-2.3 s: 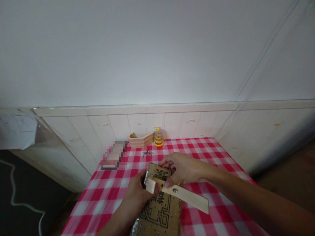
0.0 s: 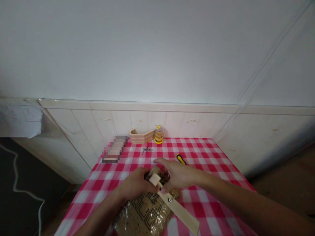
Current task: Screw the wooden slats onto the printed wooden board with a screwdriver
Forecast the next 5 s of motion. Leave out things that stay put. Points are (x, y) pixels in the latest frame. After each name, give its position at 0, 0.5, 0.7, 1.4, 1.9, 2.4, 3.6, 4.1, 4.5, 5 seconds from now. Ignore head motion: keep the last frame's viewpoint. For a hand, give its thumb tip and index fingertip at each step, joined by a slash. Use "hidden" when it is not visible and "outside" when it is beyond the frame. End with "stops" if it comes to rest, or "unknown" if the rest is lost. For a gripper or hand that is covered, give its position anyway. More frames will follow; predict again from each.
printed wooden board in plastic wrap: (146, 206) (150, 194) (152, 195) (149, 199) (151, 197) stops
wooden slat with screw holes: (173, 204) (164, 210) (165, 209) (164, 214) (165, 211) (164, 209) (163, 205) (163, 205) (164, 208) (164, 211)
left hand: (158, 189)/(160, 182) (164, 189)/(167, 178) (159, 187)/(161, 165) (146, 190)/(147, 172) (163, 216)/(164, 195) (165, 213)/(168, 201) (164, 201)/(166, 198) (163, 202)/(166, 198) (159, 204)/(165, 200) (158, 204)/(166, 199)
right hand: (163, 195)/(154, 163) (165, 196)/(166, 177) (165, 194)/(170, 181) (164, 190)/(165, 176) (164, 188)/(158, 176) (164, 187)/(157, 175) (164, 186)/(157, 174) (164, 186)/(157, 175) (165, 183)/(157, 175) (166, 183)/(158, 175)

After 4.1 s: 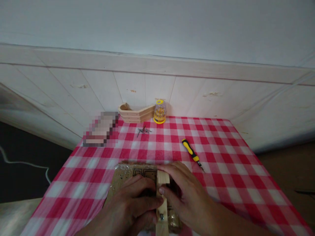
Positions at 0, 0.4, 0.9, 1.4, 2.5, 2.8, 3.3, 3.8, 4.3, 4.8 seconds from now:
small metal screw: hidden hidden hidden hidden hidden hidden hidden (178, 165) (169, 193) (164, 193)
left hand: (162, 214)/(166, 204) (156, 208)/(165, 204) (155, 205)/(165, 201) (155, 205)/(163, 202) (155, 206)/(164, 200) (155, 209)/(166, 202) (156, 211)/(166, 204) (156, 208)/(166, 203) stops
right hand: (165, 185)/(155, 172) (166, 181)/(155, 172) (167, 180)/(156, 170) (168, 181)/(160, 177) (169, 150)/(160, 148) (152, 132)/(151, 135) (146, 130)/(147, 128) (176, 166)/(173, 163) (174, 190)/(168, 193) (170, 192)/(167, 199)

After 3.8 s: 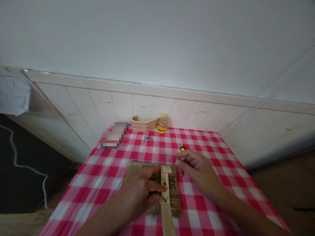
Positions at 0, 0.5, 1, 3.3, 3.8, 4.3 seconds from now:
small metal screw: (177, 159) (171, 181) (168, 181) hidden hidden hidden
right hand: (176, 160)/(174, 158) (175, 179)/(171, 180) (172, 181)/(170, 184) unknown

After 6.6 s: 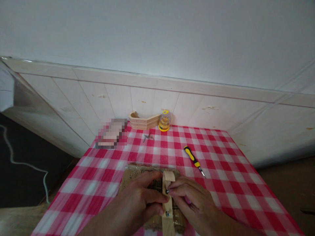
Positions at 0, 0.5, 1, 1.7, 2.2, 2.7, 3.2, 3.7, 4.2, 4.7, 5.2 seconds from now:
yellow and black screwdriver: (194, 160) (194, 160) (194, 160) (194, 160) (194, 160) (193, 156) (184, 198) (182, 195) (181, 195) (180, 190) (178, 191)
left hand: (163, 208)/(171, 204) (162, 207)/(169, 203) (164, 207)/(169, 204) (165, 208)/(171, 205) (163, 207)/(168, 202) (161, 204)/(169, 198) (164, 205)/(170, 198) (163, 207)/(170, 199) (163, 206)/(170, 201) (162, 205)/(170, 198) (163, 206)/(170, 198)
right hand: (174, 190)/(170, 197) (174, 191)/(170, 196) (173, 194)/(165, 197) (173, 197)/(164, 198) (191, 181)/(182, 179) (191, 154)/(187, 144) (188, 203)/(200, 192) (186, 200)/(196, 190) (186, 201)/(194, 190) (184, 194)/(189, 181) (182, 193)/(182, 183)

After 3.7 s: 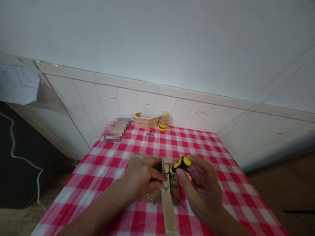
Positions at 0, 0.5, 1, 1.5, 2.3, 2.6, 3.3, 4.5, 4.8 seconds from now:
right hand: (182, 171)/(188, 157) (181, 171)/(187, 158) (180, 169)/(184, 154) (178, 168)/(179, 155) stops

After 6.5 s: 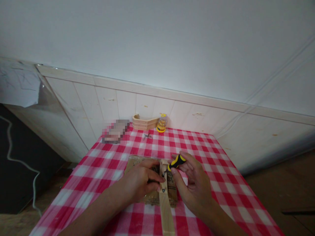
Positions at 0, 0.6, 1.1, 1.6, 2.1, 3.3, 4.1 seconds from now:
left hand: (160, 187)/(166, 181) (160, 187)/(166, 182) (160, 187)/(167, 182) (160, 187)/(166, 182) (161, 187)/(167, 183) (159, 175)/(159, 175) (166, 175)/(171, 178)

